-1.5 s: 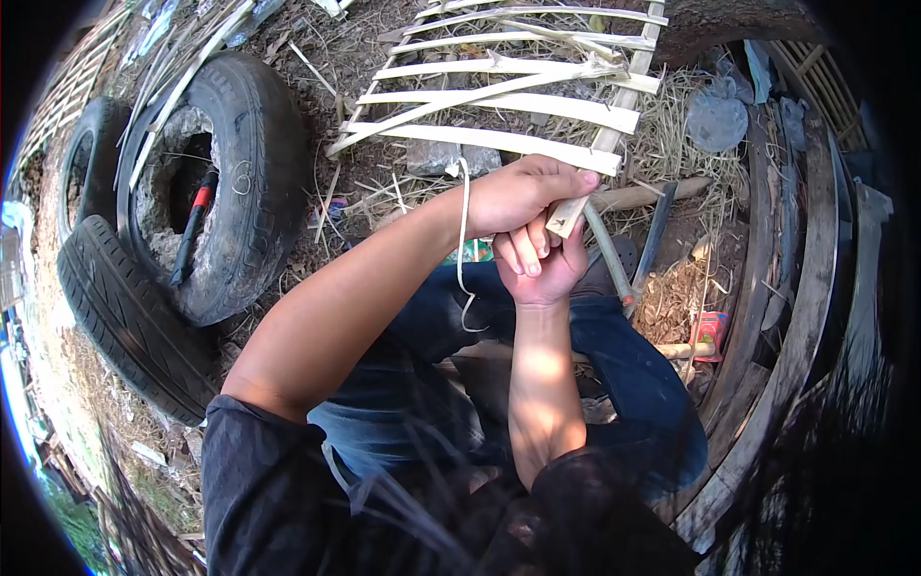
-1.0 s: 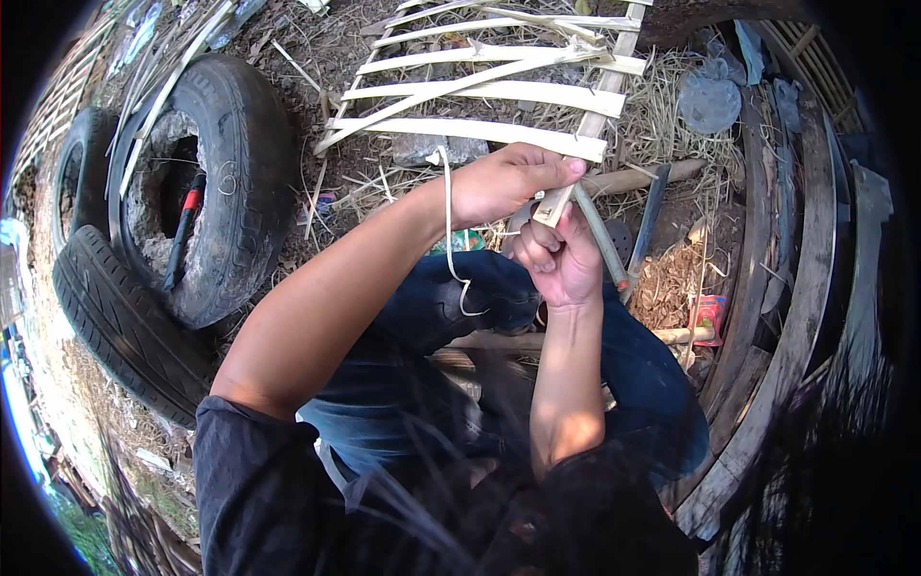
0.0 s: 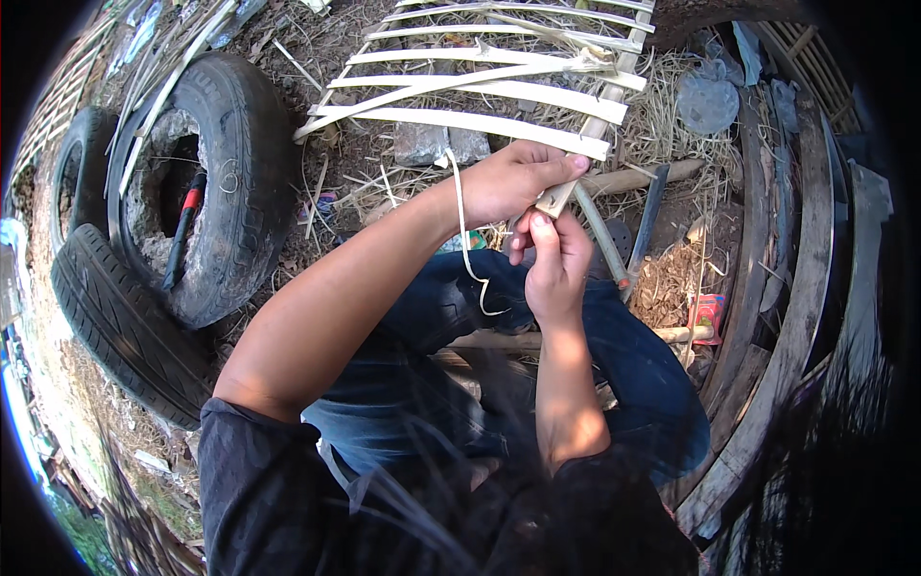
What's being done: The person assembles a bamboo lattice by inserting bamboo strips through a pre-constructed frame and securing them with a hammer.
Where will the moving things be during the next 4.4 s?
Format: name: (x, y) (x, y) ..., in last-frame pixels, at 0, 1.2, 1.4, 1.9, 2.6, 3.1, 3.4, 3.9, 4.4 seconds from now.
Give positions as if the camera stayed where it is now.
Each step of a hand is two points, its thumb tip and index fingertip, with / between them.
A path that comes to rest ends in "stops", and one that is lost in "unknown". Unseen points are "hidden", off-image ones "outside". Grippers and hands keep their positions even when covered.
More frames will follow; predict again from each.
bamboo lattice frame: (489, 63) (507, 62) (513, 66) (516, 64) (532, 61) (539, 70) (532, 79) stops
left hand: (582, 162)/(573, 198) (583, 144)/(574, 189) (578, 153)/(574, 191) (480, 209)/(490, 203) (505, 207)/(507, 192) (508, 213)/(516, 202) (500, 217)/(507, 207) (496, 211)/(498, 200) (502, 221)/(511, 210)
right hand: (540, 213)/(518, 228) (540, 213)/(509, 227) (556, 209)/(521, 215) (517, 221)/(492, 226) (510, 219)/(491, 219) (516, 222)/(496, 222) (509, 228)/(492, 225) (505, 228)/(487, 220) (509, 225)/(497, 225)

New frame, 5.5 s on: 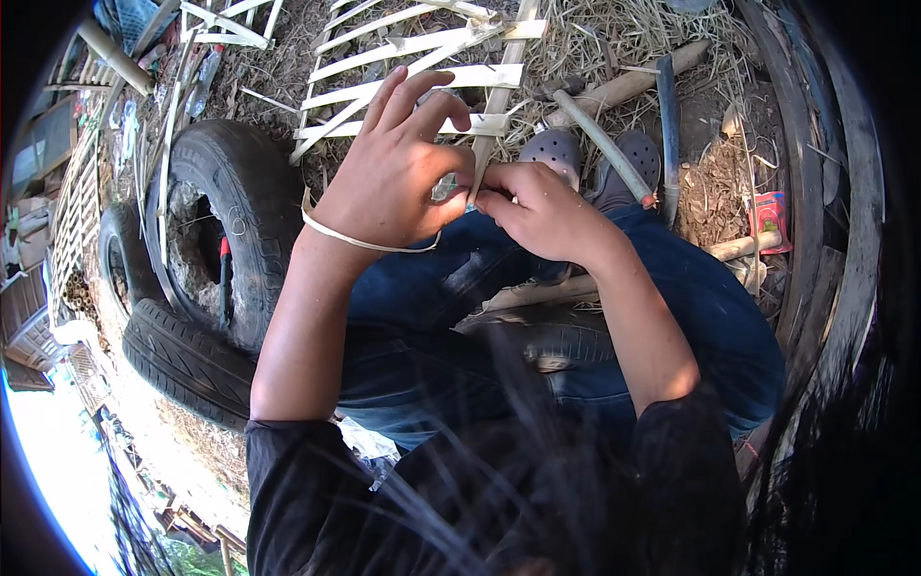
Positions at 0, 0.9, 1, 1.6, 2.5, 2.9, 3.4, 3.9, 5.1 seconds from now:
bamboo lattice frame: (420, 46) (421, 63) (417, 60) (402, 50) (364, 35) (389, 34) (405, 37) (412, 26) (419, 36)
narrow bamboo strip: outside outside outside outside outside outside outside outside (461, 66)
left hand: (453, 193)/(453, 181) (451, 191)/(452, 180) (440, 183)/(444, 167) (464, 104)/(475, 138) (505, 159)/(489, 155) (521, 183)/(517, 161) (399, 166)/(398, 148) (397, 126)/(390, 78) (389, 165)/(393, 145)
right hand: (482, 196)/(478, 197) (483, 198)/(490, 199) (484, 196)/(486, 199) (522, 215)/(524, 220) (685, 180)/(689, 150) (536, 132)/(535, 117) (530, 151)/(535, 130) (517, 152)/(531, 117) (527, 160)/(538, 126)

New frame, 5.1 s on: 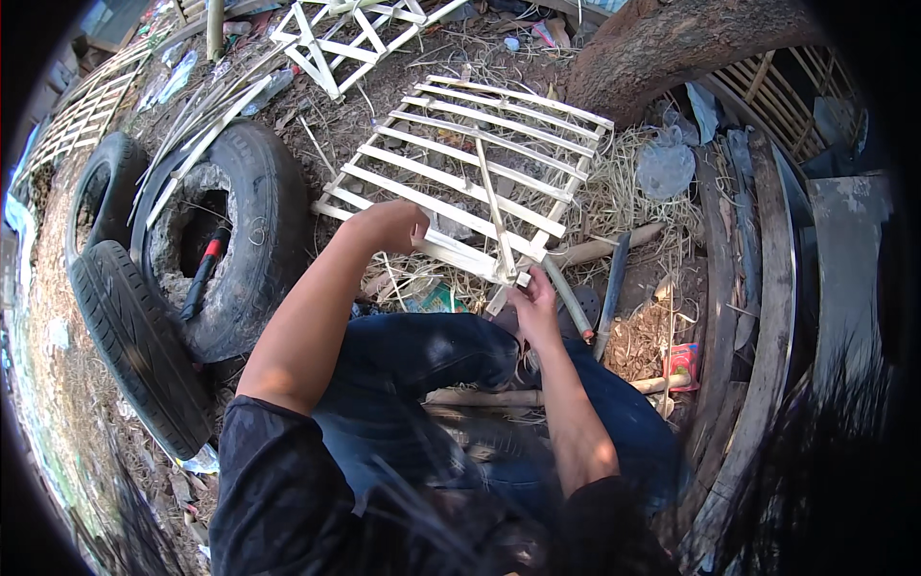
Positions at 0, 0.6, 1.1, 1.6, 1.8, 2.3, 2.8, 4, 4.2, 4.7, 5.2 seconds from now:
bamboo lattice frame: (472, 166) (470, 178) (460, 180) (453, 174) (454, 176) (458, 174) (461, 174) (476, 187) (479, 186) (485, 187) (493, 186)
narrow bamboo strip: (492, 202) (502, 261) (489, 262) (480, 196) (479, 194) (479, 190) (479, 185) (506, 222) (508, 221) (516, 216) (525, 223)
left hand: (405, 252)/(414, 238) (392, 314)/(407, 298) (392, 337)/(405, 333) (456, 311)/(464, 292) (466, 304)/(463, 287) (464, 304)/(455, 286) (454, 270)/(448, 265) (437, 269)/(434, 271) (433, 270)/(439, 263) (470, 300)/(489, 276) (485, 295)/(494, 278)
right hand: (508, 286)/(522, 264) (536, 289)/(543, 285) (478, 304)/(494, 263) (501, 249)/(494, 215) (508, 249)/(495, 214) (494, 254)/(497, 218) (518, 268)/(528, 240) (512, 326)/(516, 311) (508, 331)/(510, 312) (507, 328)/(503, 308) (509, 328)/(505, 303)

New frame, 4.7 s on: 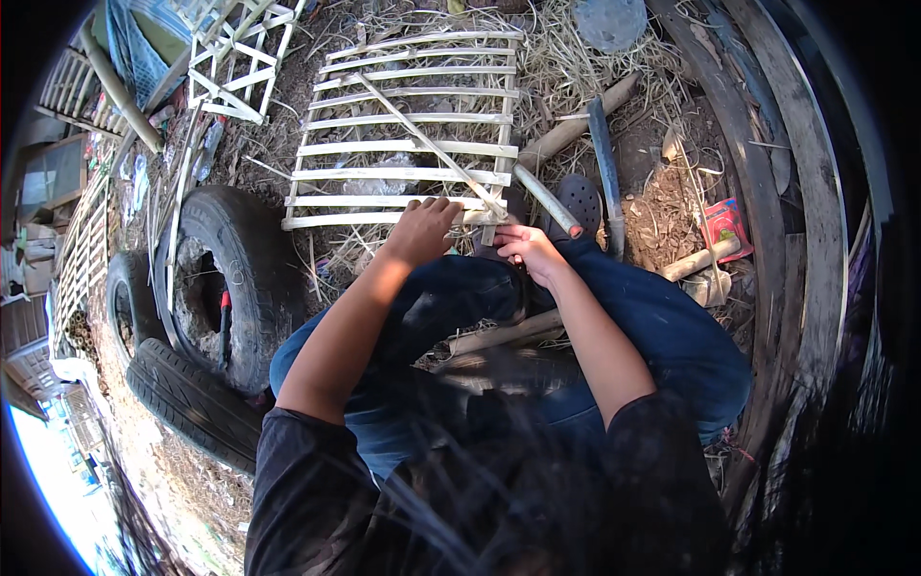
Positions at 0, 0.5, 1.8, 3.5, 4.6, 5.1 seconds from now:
bamboo lattice frame: (410, 127) (412, 123) (397, 105) (219, 123) (416, 112) (393, 108)
narrow bamboo strip: (427, 144) (427, 145) (428, 125) (164, 134) hidden hidden
left hand: (449, 241)/(457, 209) (459, 231)/(459, 211) (462, 208)/(461, 190) (70, 299)/(84, 267) (348, 254)/(368, 237) (360, 257)/(380, 233)
right hand: (501, 253)/(492, 233) (499, 254)/(488, 229) (514, 194)/(502, 189) (462, 191)/(453, 148) (559, 108)/(569, 131) (514, 52)/(535, 68)

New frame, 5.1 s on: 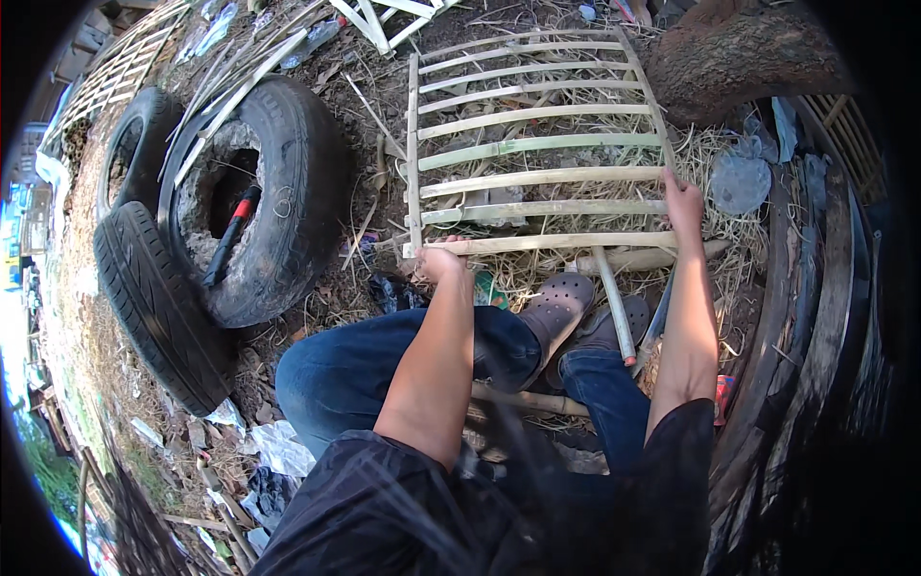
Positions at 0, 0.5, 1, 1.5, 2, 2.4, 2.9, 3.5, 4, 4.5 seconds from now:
bamboo lattice frame: (535, 140) (556, 123) (544, 120) (544, 120) (540, 120) (538, 117) (529, 104) (528, 98) (523, 93) (505, 95)
narrow bamboo strip: hidden hidden hidden hidden hidden hidden hidden (457, 174) (455, 156) (343, 124)
left hand: (411, 253)/(442, 241) (460, 203)/(485, 209) (462, 206)/(489, 226) (392, 198)/(388, 182) (446, 224)/(452, 198) (447, 195)/(447, 192) (454, 156)/(482, 170) (471, 157)/(496, 167) (453, 151)/(485, 159) (376, 155)/(396, 155)
right hand: (666, 172)/(668, 192) (541, 255)/(551, 235) (497, 232)/(503, 203) (482, 230)/(480, 208) (481, 245)/(486, 208) (483, 222)/(489, 202) (488, 214)/(491, 193) (494, 208)/(503, 189) (489, 212)/(506, 197) (465, 209)/(479, 185)

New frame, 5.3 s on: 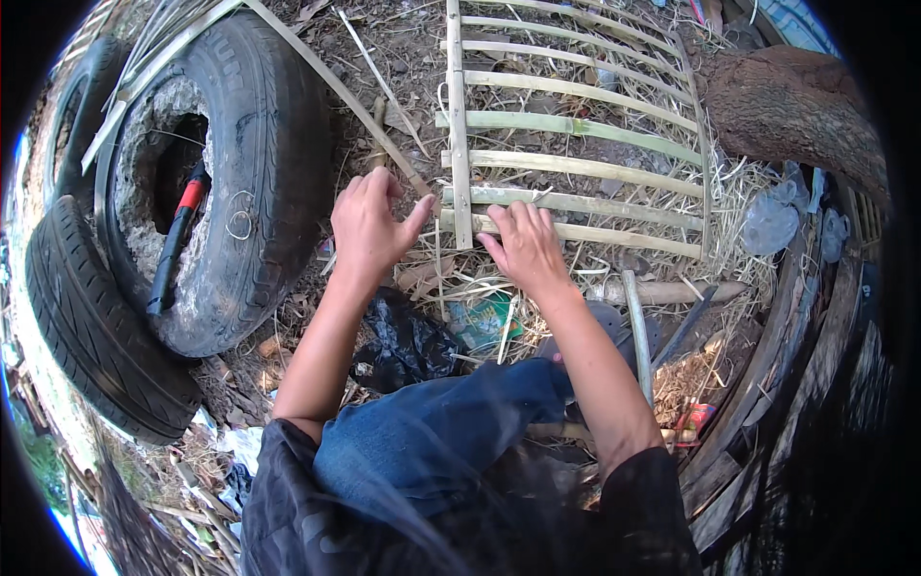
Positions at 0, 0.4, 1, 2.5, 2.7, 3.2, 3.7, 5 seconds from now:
bamboo lattice frame: (576, 127) (578, 121) (590, 120) (602, 112) (601, 110) (592, 109) (575, 96) (570, 106)
narrow bamboo strip: (345, 98) (315, 71) (315, 71) (405, 77) (416, 88) (411, 92) (377, 93) (387, 97)
left hand: (428, 200)/(400, 193) (477, 136)/(433, 121) (443, 114)/(422, 86) (444, 107)/(435, 94) (448, 111)/(443, 112) (445, 167)/(431, 145) (439, 195)/(424, 192) (465, 183)/(429, 182)
right hand: (485, 236)/(495, 213) (475, 228)/(480, 203) (471, 226)/(468, 206) (519, 231)/(526, 210) (521, 234)/(529, 212) (507, 225)/(517, 203) (487, 231)/(492, 209) (489, 228)/(490, 208)

